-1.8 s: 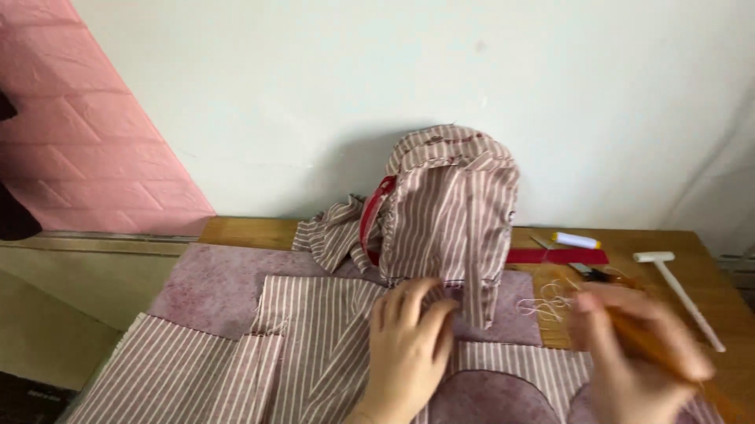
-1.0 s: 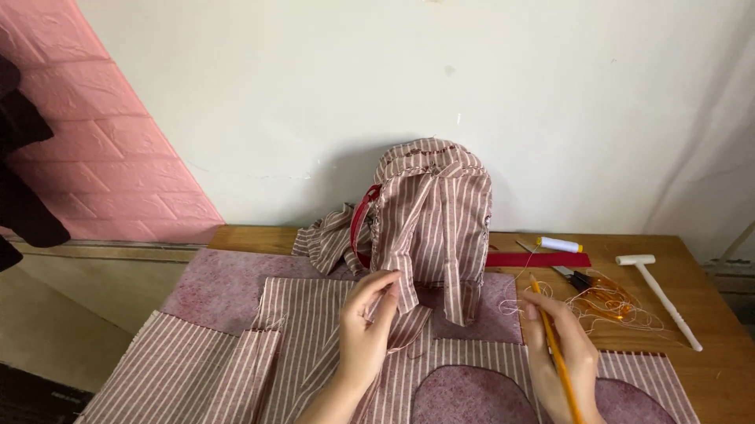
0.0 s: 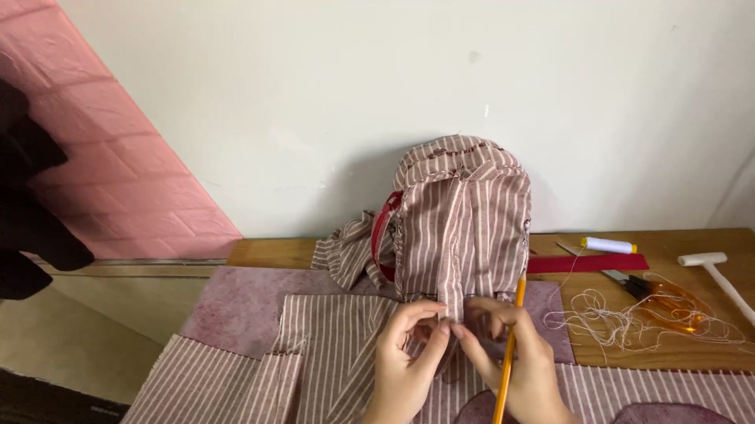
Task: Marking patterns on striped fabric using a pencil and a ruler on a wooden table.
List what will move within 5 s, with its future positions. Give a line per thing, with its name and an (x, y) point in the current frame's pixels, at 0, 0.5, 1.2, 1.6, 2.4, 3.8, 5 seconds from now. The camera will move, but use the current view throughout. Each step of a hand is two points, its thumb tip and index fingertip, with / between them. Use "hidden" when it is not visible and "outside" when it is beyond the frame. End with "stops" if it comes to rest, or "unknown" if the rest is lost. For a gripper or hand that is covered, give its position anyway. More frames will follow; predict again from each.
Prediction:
orange pencil: (510, 351) (526, 356) outside outside outside outside outside
left hand: (447, 326)/(446, 308) (423, 318)/(425, 305) outside outside outside outside/(522, 406) outside
right hand: (461, 337)/(492, 335) (489, 316)/(517, 330) outside outside outside outside (693, 360)/(705, 383)

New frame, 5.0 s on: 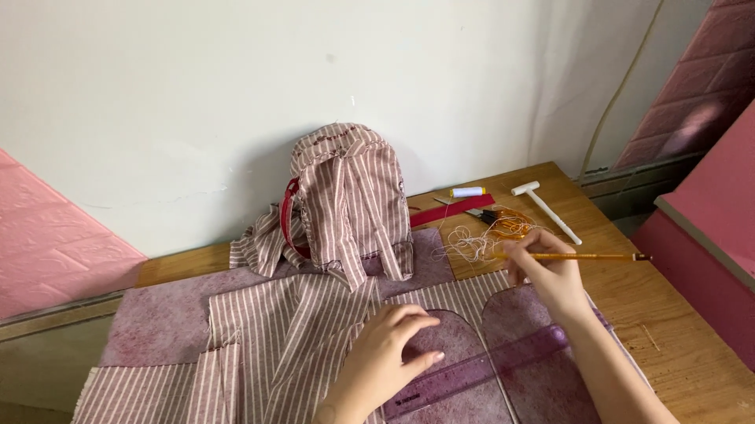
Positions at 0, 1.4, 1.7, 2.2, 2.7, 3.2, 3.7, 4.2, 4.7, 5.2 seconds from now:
orange pencil: (573, 256) (534, 273) (536, 273) (572, 253) (595, 279) (592, 285) (593, 271) stops
left hand: (438, 356)/(436, 321) (410, 318)/(408, 314) (411, 316)/(410, 310) (415, 322)/(425, 305) (420, 327)/(425, 306) (409, 326)/(418, 305) (416, 334)/(420, 307) (418, 334)/(420, 307) (417, 331)/(417, 308) (411, 322)/(410, 304)
right hand: (507, 247)/(515, 259) (503, 304)/(514, 240) (505, 304)/(522, 232) (536, 257)/(551, 228) (548, 254)/(571, 267) (540, 262)/(558, 280) (541, 281)/(582, 262) (541, 296)/(580, 267) stops

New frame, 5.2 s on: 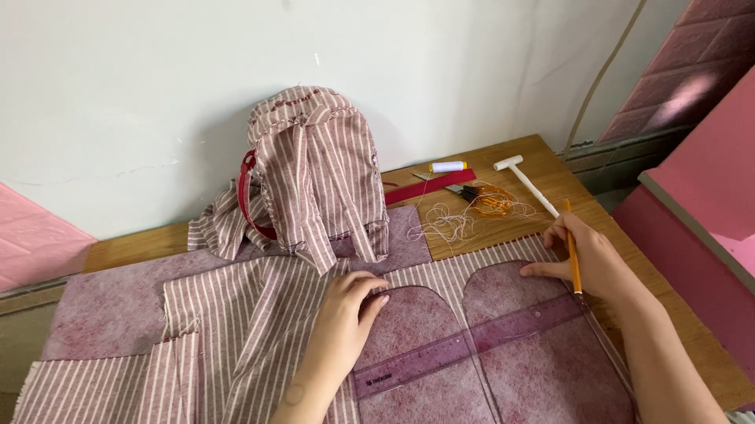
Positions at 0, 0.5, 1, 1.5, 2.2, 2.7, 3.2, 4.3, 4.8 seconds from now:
orange pencil: (573, 251) (572, 257) (558, 333) (558, 335) (628, 312) (650, 311) (631, 306) (634, 312) (569, 367)
left hand: (385, 303)/(385, 285) (397, 315)/(396, 293) (433, 363)/(422, 298) (436, 418)/(429, 315) (438, 415)/(429, 312) (437, 389)/(431, 318) (432, 380)/(428, 319) (444, 364)/(440, 311) (440, 401)/(447, 384)
right hand: (523, 274)/(561, 248) (520, 274)/(563, 251) (525, 388)/(552, 325) (535, 390)/(545, 326) (607, 279)/(609, 294) (635, 261)/(606, 281) (608, 265)/(594, 285) (601, 284)/(601, 274) (523, 403)/(550, 393)

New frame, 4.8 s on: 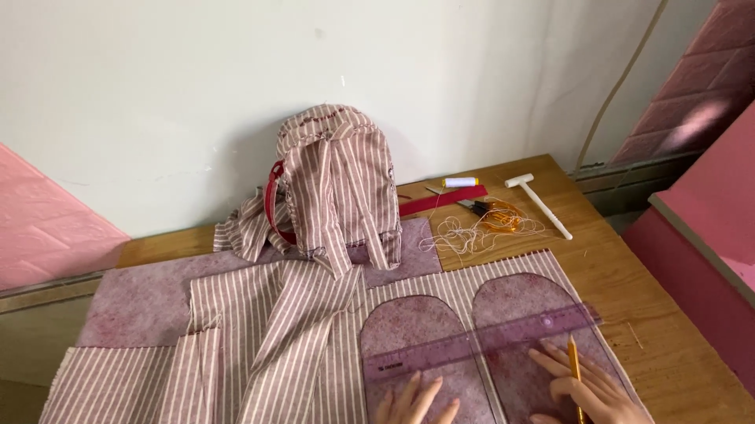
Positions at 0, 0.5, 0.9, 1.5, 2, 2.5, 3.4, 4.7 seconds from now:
left hand: (448, 412)/(456, 396) (452, 412)/(454, 400) (454, 413)/(455, 401) (449, 410)/(454, 402) (446, 412)/(454, 401) (441, 407)/(451, 394) (430, 402)/(438, 386) (419, 387)/(429, 377)
right hand: (531, 417)/(557, 408) (533, 417)/(558, 406) (533, 416)/(560, 406) (530, 402)/(550, 380) (524, 406)/(543, 386) (524, 408)/(543, 388) (525, 407)/(544, 389) (523, 397)/(543, 386)

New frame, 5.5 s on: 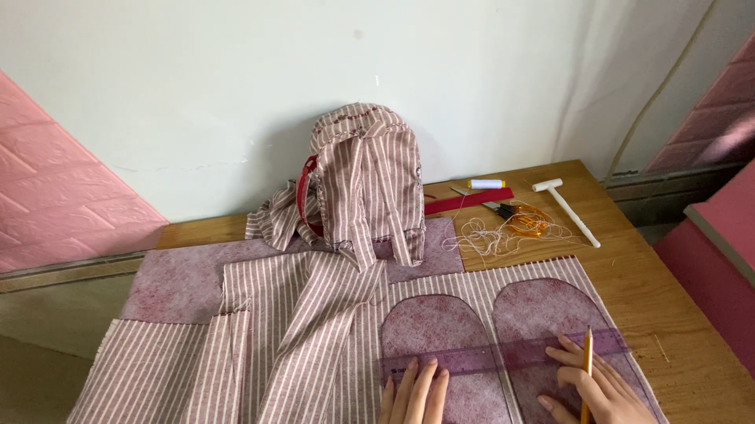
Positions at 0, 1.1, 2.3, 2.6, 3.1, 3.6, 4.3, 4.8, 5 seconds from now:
orange pencil: (586, 378) (582, 378) (583, 376) (583, 379) (581, 380) (583, 380) (608, 398) (520, 327) (507, 320)
left hand: (442, 392)/(447, 375) (433, 388)/(445, 370) outside/(444, 372) outside/(444, 374) outside/(443, 372) outside/(445, 375) outside/(447, 375) outside/(450, 391) outside/(450, 390)
right hand: (542, 399)/(559, 387) (538, 395)/(553, 382) (540, 396)/(552, 379) (541, 399)/(551, 379) (540, 401)/(549, 378) (541, 399)/(550, 378) (606, 420)/(581, 379) (535, 336)/(534, 317) (529, 329)/(532, 318)

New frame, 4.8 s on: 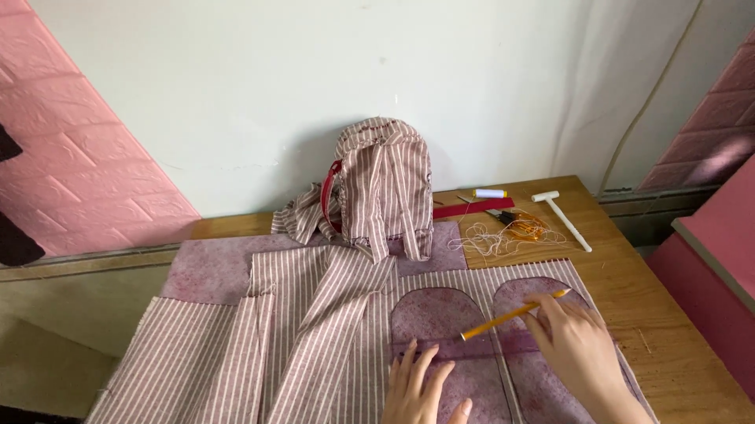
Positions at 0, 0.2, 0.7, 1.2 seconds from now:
orange pencil: (516, 313) (505, 309) (502, 305) (490, 303)
translucent purple ruler: (503, 343) (501, 342) (495, 342) (485, 336)
left hand: (467, 401)/(452, 367) (469, 400)/(452, 365) (467, 399)/(450, 365) (468, 349)/(447, 317)
right hand: (529, 321)/(528, 305) (523, 316)/(527, 307) (519, 310)/(517, 296) (519, 312)/(517, 292)

